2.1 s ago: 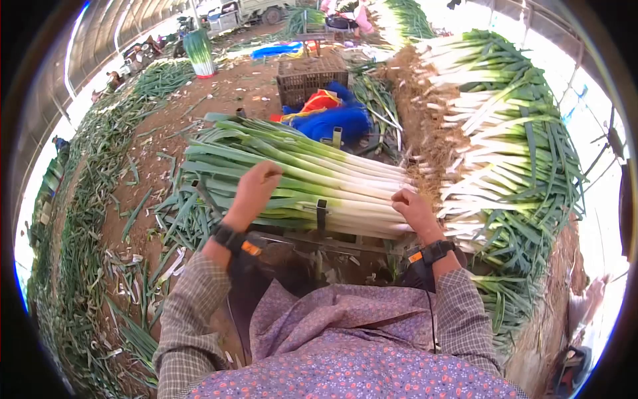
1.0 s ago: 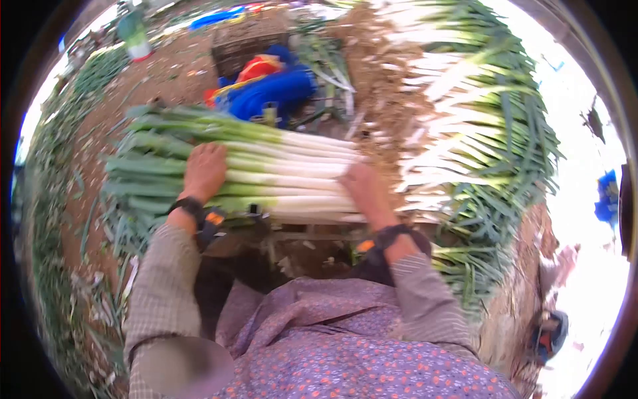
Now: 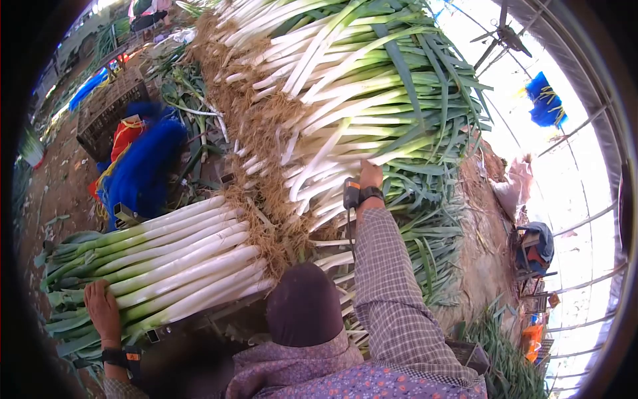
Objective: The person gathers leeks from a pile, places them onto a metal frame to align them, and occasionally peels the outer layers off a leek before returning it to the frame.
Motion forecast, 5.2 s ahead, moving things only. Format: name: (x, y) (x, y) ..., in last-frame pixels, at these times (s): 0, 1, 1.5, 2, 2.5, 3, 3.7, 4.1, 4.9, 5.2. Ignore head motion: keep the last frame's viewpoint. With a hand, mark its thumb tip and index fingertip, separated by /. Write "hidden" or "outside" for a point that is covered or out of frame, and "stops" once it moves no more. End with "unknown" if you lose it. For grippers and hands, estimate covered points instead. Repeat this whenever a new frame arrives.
leek with white stalk and roots: hidden (370, 249) (368, 249) (369, 241) (342, 222) (122, 272) (148, 261) hidden hidden hidden
leek with loose outer leaves: hidden hidden hidden hidden hidden hidden hidden hidden (372, 289) (406, 248)
left hand: (105, 295)/(103, 286) (103, 290)/(102, 281) (102, 294)/(100, 282) (101, 294)/(100, 283) (108, 298)/(108, 290) (104, 304)/(102, 299) (104, 289)/(103, 286) (101, 285)/(99, 275) (96, 283)/(95, 273) (95, 284)/(92, 270)
right hand: (366, 157)/(366, 161) (364, 310)/(362, 312) (357, 238)/(361, 240) (353, 239)/(353, 240) (378, 227)/(356, 206) (161, 262)/(158, 249) (185, 255)/(185, 249) (378, 242)/(367, 227) (349, 294)/(351, 291) (420, 244)/(417, 247)

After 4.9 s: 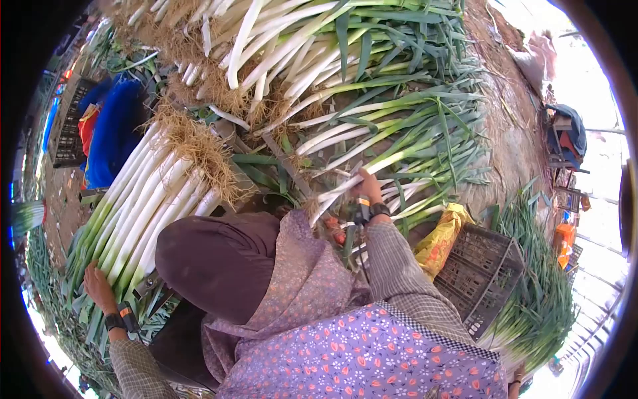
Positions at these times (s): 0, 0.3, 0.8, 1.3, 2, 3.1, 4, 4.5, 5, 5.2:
leek with loose outer leaves: (377, 168) (354, 86) hidden hidden hidden outside (150, 375) (165, 397) (169, 369) (100, 343)
right hand: (349, 178)/(353, 174) (390, 84)/(381, 89) unknown

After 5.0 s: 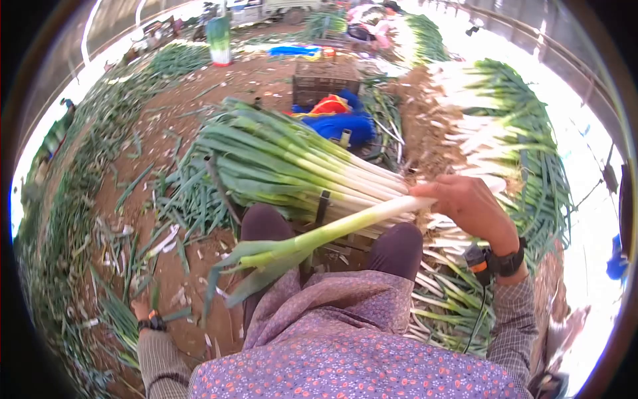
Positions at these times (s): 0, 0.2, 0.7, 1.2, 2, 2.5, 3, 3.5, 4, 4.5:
leek with loose outer leaves: (334, 230) (333, 163) (331, 61) (335, 161) (336, 140) (549, 270) (454, 315) (433, 307) hidden hidden
long leek with green leaves: hidden hidden hidden hidden hidden (436, 309) (436, 309) (420, 318) (459, 282) (410, 114)
left hand: (146, 292)/(139, 289) (141, 255)/(140, 256) (307, 140)/(308, 134) (306, 152)/(305, 143) (305, 139)/(306, 133) (292, 145)/(291, 142) (290, 143)/(287, 141) (288, 144)/(285, 143) (293, 147)/(292, 145) (306, 150)/(308, 148)
right hand: (435, 205)/(417, 188) (433, 162)/(420, 142) (401, 103)/(397, 92) (364, 170)/(360, 162) (389, 158)/(386, 151) (528, 298)/(537, 290) (446, 307)/(452, 307) (405, 314)/(409, 317) (465, 286)/(464, 282) (398, 126)/(409, 112)

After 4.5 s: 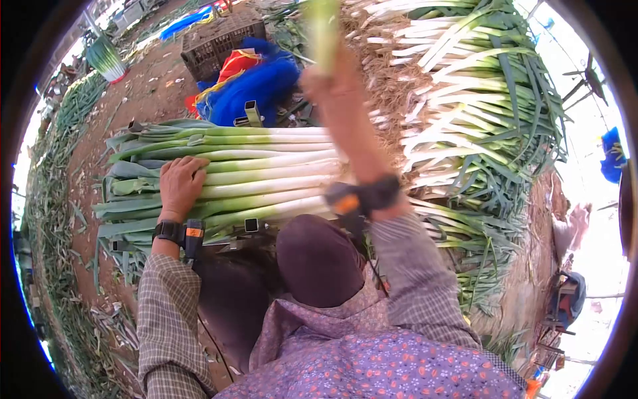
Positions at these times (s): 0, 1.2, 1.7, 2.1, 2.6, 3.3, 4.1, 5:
long leek with green leaves: (324, 55) (269, 155) hidden hidden hidden hidden hidden hidden
slender leek with green leaves: hidden hidden (434, 233) (434, 233) (446, 229) (470, 238) (433, 232) (394, 67)
left hand: (200, 170)/(203, 164) (195, 168)/(193, 163) (189, 162)/(190, 155) (183, 163)/(183, 157) (183, 161)/(182, 155) (188, 160)/(188, 153) (180, 163)/(178, 156) (195, 161)/(194, 154)
right hand: (310, 83)/(322, 50) (324, 153)/(322, 148) (423, 237)/(423, 235) (418, 205)/(419, 204) (445, 225)/(439, 222) (474, 230)/(478, 227) (429, 224)/(430, 223) (369, 69)/(383, 36)

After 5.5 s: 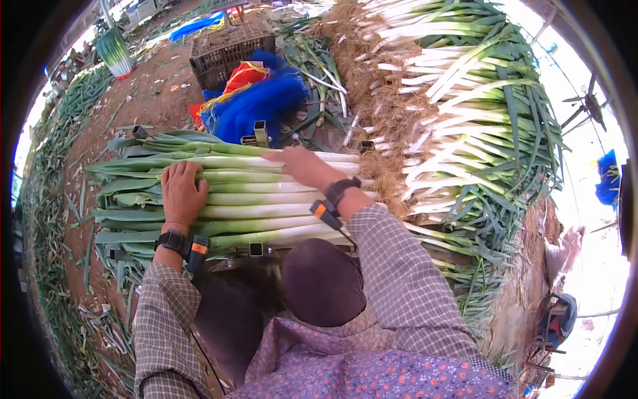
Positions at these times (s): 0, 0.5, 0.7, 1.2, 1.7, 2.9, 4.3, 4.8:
slender leek with green leaves: (244, 162) (248, 164) (247, 166) (253, 163) (269, 157) hidden hidden hidden
leek with white stalk and roots: hidden hidden hidden hidden (437, 256) (454, 262) (242, 155) (242, 157)
left hand: (201, 181)/(198, 172) (201, 179)/(198, 170) (204, 172)/(198, 162) (206, 172)/(202, 162) (193, 170)/(194, 157) (186, 174)/(188, 165) (197, 169)/(200, 160) (199, 161)/(199, 153)
right hand: (285, 168)/(264, 157) (325, 166)/(313, 159) (332, 170)/(325, 167) (336, 172)/(335, 170) (413, 271)/(410, 269) (467, 263)/(467, 260) (296, 164)/(287, 161) (335, 169)/(331, 163)

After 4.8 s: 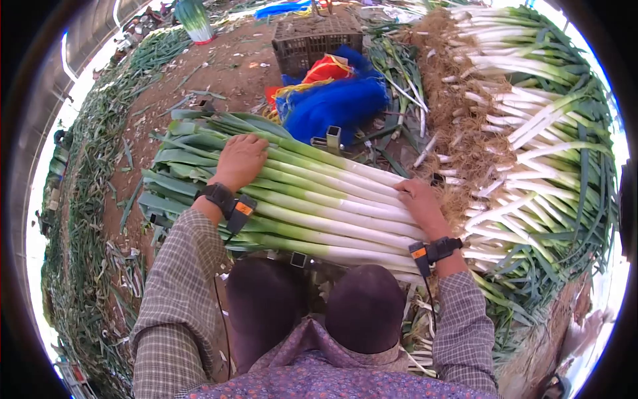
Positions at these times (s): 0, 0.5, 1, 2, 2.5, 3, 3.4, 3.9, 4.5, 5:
leek with white stalk and roots: (309, 156) (328, 160) (328, 158) hidden hidden hidden hidden hidden hidden hidden
leek with white stalk and roots: (474, 286) (474, 286) (474, 286) (529, 287) (280, 52) (305, 150) (304, 150) (318, 157) (326, 159) (334, 161)
left hand: (262, 153)/(265, 144) (252, 152)/(257, 145) (247, 145)/(251, 134) (250, 149)/(252, 145) (266, 160)/(264, 145) (263, 159)/(264, 144) (262, 151)/(263, 137) (273, 147)/(271, 129) (273, 153)/(279, 139) (265, 145)/(273, 132)
right hand: (400, 197)/(398, 189) (432, 219)/(433, 207) (451, 288)/(451, 286) (546, 299)/(550, 291) (324, 121)/(314, 83) (377, 170)/(375, 163) (395, 183)/(391, 175) (406, 186)/(399, 182) (428, 199)/(423, 196) (446, 306)/(448, 301)

